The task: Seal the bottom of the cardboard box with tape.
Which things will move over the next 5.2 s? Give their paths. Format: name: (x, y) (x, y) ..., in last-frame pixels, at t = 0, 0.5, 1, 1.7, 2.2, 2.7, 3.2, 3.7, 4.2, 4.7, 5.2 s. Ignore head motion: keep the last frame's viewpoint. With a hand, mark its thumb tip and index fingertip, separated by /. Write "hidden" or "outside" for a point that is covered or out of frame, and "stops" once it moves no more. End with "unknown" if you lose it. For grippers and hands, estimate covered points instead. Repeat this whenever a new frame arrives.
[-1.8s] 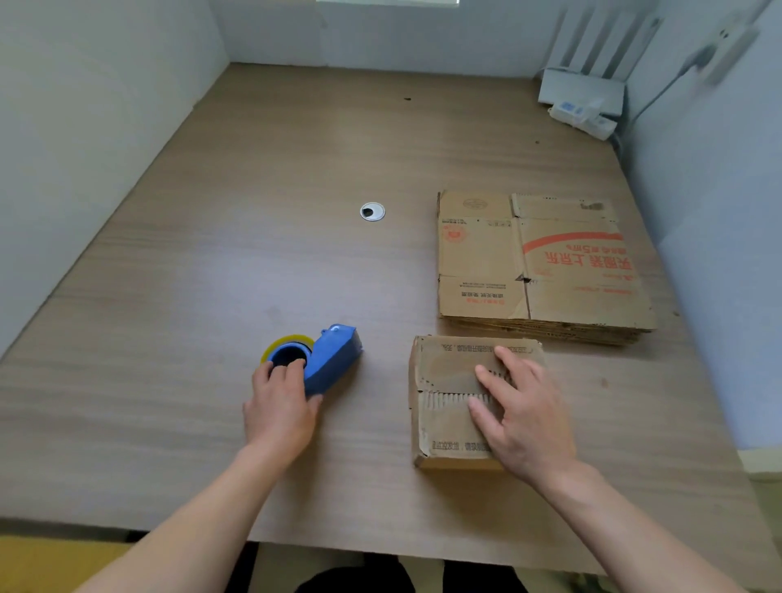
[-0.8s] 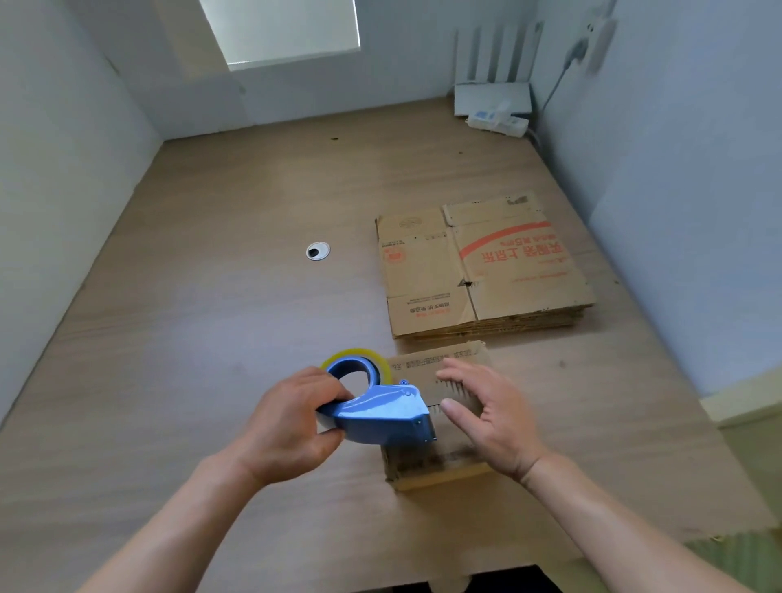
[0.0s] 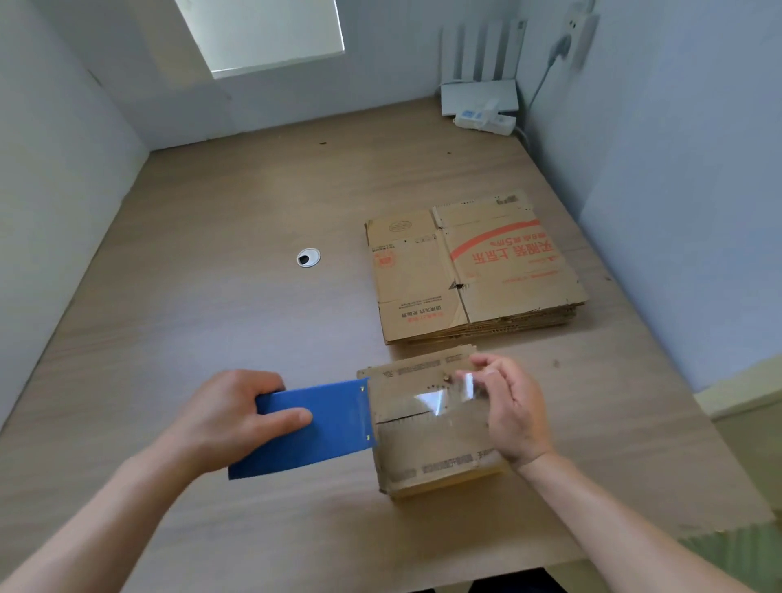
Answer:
blue tape dispenser with tape roll: (303, 427) (300, 423) (311, 433) (302, 440) (304, 440) (300, 442) (297, 452) (289, 459) (279, 468) (260, 468) (281, 462)
small cardboard box: (433, 419) (433, 419) (433, 419) (433, 419) (433, 419) (420, 425) (414, 424) stops
left hand: (300, 414)/(272, 419) (307, 402)/(264, 409) (315, 412)/(278, 425) (307, 419)/(270, 432) (307, 419)/(268, 435) (304, 421)/(268, 439) (296, 432)/(257, 448) (287, 440)/(250, 459) (274, 450)/(238, 469) (243, 469)/(222, 486) (280, 445)/(245, 455)
right hand: (481, 366)/(469, 377) (496, 377)/(498, 402) (496, 388)/(500, 409) (488, 379)/(493, 403) (489, 381)/(503, 370) (457, 383)/(466, 393) (438, 380)/(455, 346) (428, 376)/(449, 368) stops

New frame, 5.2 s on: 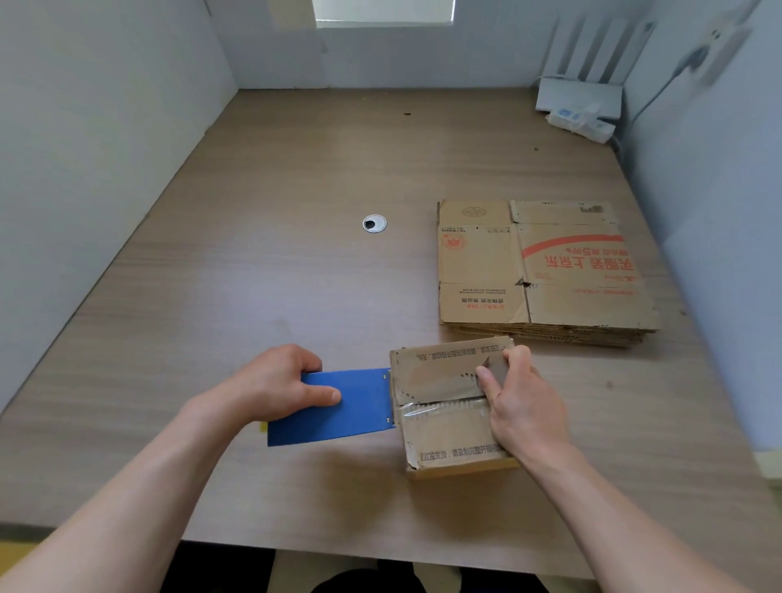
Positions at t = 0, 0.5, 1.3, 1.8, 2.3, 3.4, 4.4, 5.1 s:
blue tape dispenser with tape roll: (330, 408) (338, 417) (318, 384) (297, 400) stops
small cardboard box: (456, 406) (456, 405) (458, 407) (458, 406) (459, 405) (469, 406) (454, 421) (456, 424)
left hand: (334, 393)/(302, 393) (337, 393)/(302, 405) (315, 390)/(294, 394) (363, 397)/(343, 357) (418, 387)/(397, 363) (422, 385)/(402, 357) (436, 437)/(408, 380) (470, 454)/(382, 391)
right hand: (483, 365)/(503, 365) (483, 365)/(504, 366) (482, 366)/(504, 365) (483, 365)/(506, 363) (487, 370)/(511, 331) (548, 381)/(501, 394) (446, 355)/(443, 365) (434, 367)/(445, 354)

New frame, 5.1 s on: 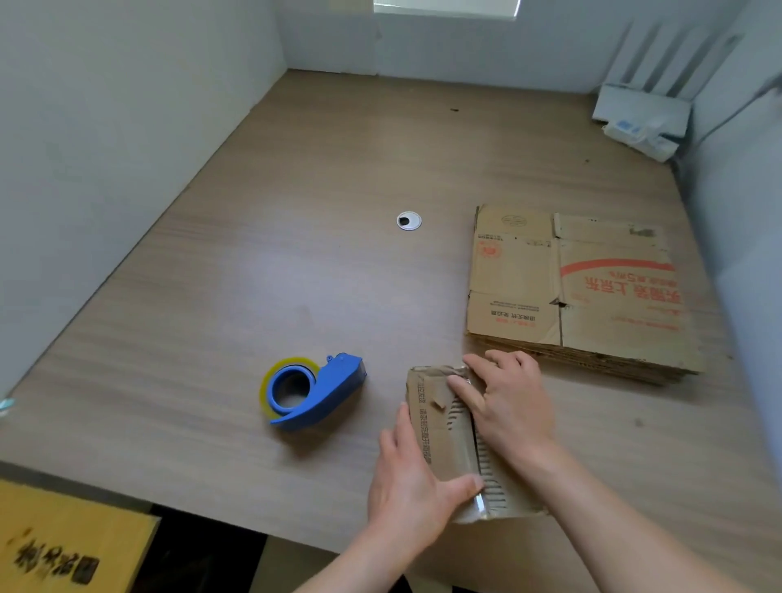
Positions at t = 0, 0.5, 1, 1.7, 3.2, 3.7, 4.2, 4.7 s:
blue tape dispenser with tape roll: (313, 391) (314, 381) (335, 362) (414, 349) (372, 355) (334, 369) (342, 377) (340, 373)
left hand: (484, 475)/(398, 396) (329, 399)/(309, 372) (330, 394)/(317, 374) (386, 384)/(380, 368) (375, 350)/(354, 350) (334, 365)/(310, 361) (340, 373)/(319, 372) (344, 364)/(319, 361)
right hand: (455, 378)/(467, 366) (464, 366)/(467, 349) (471, 366)/(474, 343) (481, 365)/(477, 344) (514, 347)/(534, 307) (455, 402)/(477, 342) (451, 407)/(451, 357) (451, 409)/(451, 356)

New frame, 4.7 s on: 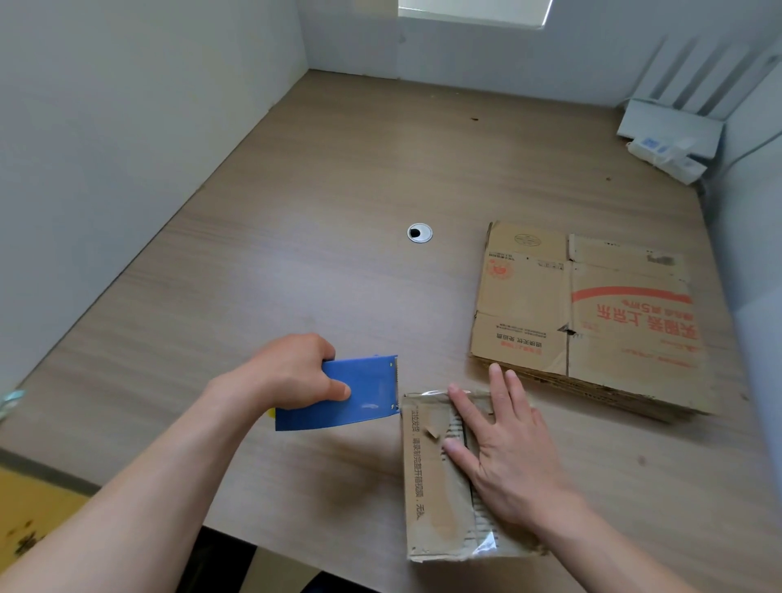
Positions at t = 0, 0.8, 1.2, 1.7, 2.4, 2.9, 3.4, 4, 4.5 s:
blue tape dispenser with tape roll: (338, 394) (336, 397) (319, 376) (314, 391) stops
small cardboard box: (468, 476) (468, 476) (468, 476) (466, 473) (466, 471) (473, 474) (473, 474) (488, 471) (483, 482)
left hand: (343, 385)/(318, 381) (339, 387)/(316, 381) (331, 393)/(310, 389) (431, 390)/(433, 398) (426, 382)/(428, 372) (456, 397)/(432, 366) (454, 395)/(419, 361) (429, 455)/(429, 419) (455, 410)/(449, 385)
right hand: (448, 441)/(452, 385) (446, 440)/(451, 385) (445, 439)/(453, 382) (448, 437)/(452, 381) (507, 375)/(488, 372) (483, 394)/(492, 359) (491, 393)/(477, 389) (525, 520)/(577, 494) (517, 493)/(560, 449)

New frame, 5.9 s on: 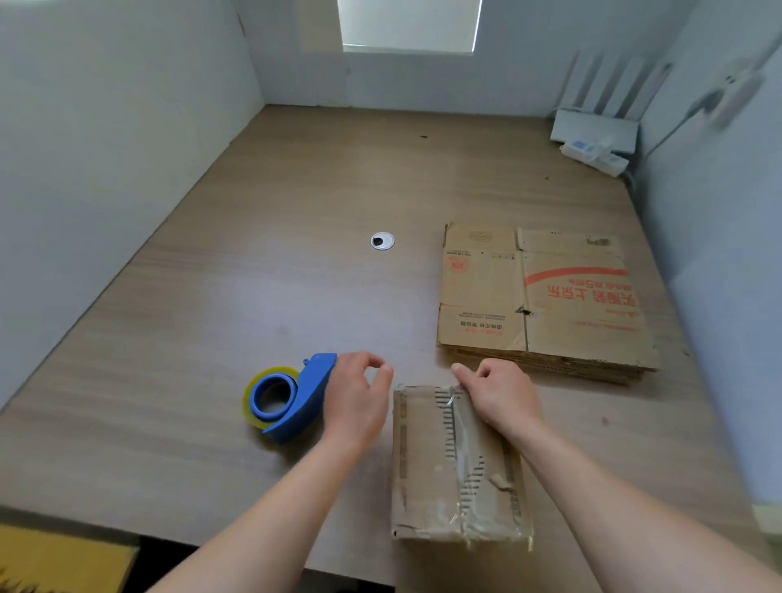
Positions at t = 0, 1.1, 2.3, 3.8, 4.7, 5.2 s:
blue tape dispenser with tape roll: (291, 397) (354, 354) (329, 362) (330, 379) (322, 391) (355, 381)
left hand: (388, 365)/(386, 367) (320, 394)/(318, 378) (332, 349)/(300, 351) (331, 366)/(300, 369) (317, 381)/(290, 385) (352, 364)/(323, 363)
right hand: (455, 362)/(477, 393) (424, 370)/(412, 324) (505, 375)/(501, 380) (433, 421)/(447, 367) stops

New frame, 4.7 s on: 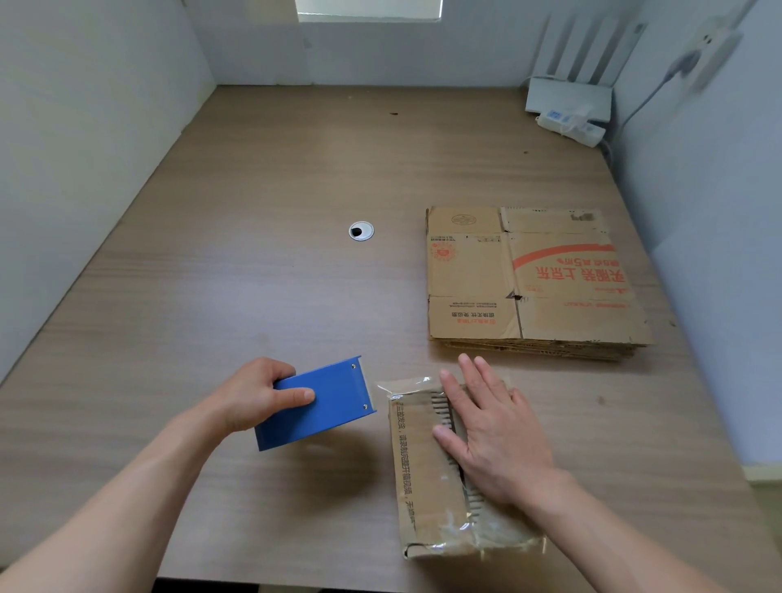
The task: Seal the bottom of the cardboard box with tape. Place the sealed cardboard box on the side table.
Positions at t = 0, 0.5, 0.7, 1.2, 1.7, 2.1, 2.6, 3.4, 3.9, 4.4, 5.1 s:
blue tape dispenser with tape roll: (315, 403) (349, 389) (336, 380) (292, 402) stops
left hand: (310, 395)/(280, 401) (345, 372)/(314, 374) (336, 380)/(309, 379) (345, 398)/(329, 371) (412, 373)/(402, 411) (402, 370)/(405, 405) (400, 367)/(411, 393) (421, 421)/(390, 378) (469, 566)/(458, 456) (469, 554)/(457, 457) (462, 534)/(407, 421)
right hand: (437, 423)/(445, 366) (438, 422)/(447, 364) (436, 423)/(444, 364) (436, 422)/(445, 366) (437, 413)/(443, 388) (492, 364)/(489, 402) (486, 377)/(475, 376) (459, 536)/(481, 428) (462, 554)/(474, 464) (468, 546)/(469, 459) (495, 572)/(515, 452)

